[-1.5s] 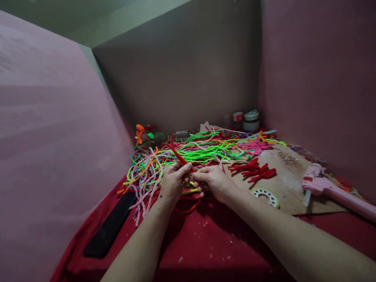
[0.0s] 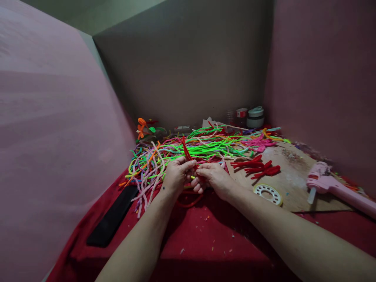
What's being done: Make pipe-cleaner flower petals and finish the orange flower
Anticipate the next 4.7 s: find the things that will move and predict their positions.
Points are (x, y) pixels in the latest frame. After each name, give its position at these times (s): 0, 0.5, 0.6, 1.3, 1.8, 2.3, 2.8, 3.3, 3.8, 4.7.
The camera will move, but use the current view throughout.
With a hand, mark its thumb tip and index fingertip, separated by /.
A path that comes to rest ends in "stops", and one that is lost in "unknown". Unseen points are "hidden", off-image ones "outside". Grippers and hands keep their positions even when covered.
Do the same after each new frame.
red pipe cleaner: (190, 159) (190, 160) (188, 160) (195, 161) (196, 163) (190, 175) (193, 163) (191, 160) (190, 163) (197, 168)
left hand: (197, 161)/(192, 165) (197, 161)/(192, 165) (197, 161)/(192, 166) (196, 165)/(201, 166) (197, 168)/(198, 171) (192, 171)/(187, 176) (194, 166)/(195, 166) (192, 164)/(189, 168) (191, 166)/(189, 172) (195, 165)/(195, 170)
right hand: (197, 174)/(194, 177) (197, 172)/(196, 175) (197, 172)/(197, 174) (199, 169)/(198, 172) (199, 171)/(199, 175) (198, 175)/(198, 181) (198, 168)/(198, 178) (196, 168)/(196, 175) (196, 166)/(194, 164) (196, 170)/(198, 175)

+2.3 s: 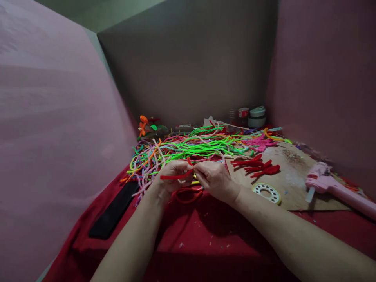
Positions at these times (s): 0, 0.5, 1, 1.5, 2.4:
red pipe cleaner: (190, 172) (193, 160) (191, 157) (190, 160) (197, 165)
left hand: (192, 168)/(187, 173) (194, 163)/(195, 163) (192, 161)/(189, 165) (192, 162)/(189, 169) (195, 162)/(195, 167)
right hand: (198, 172)/(197, 178) (198, 165)/(198, 175) (195, 165)/(196, 172) (196, 163)/(194, 161) (196, 167)/(198, 172)

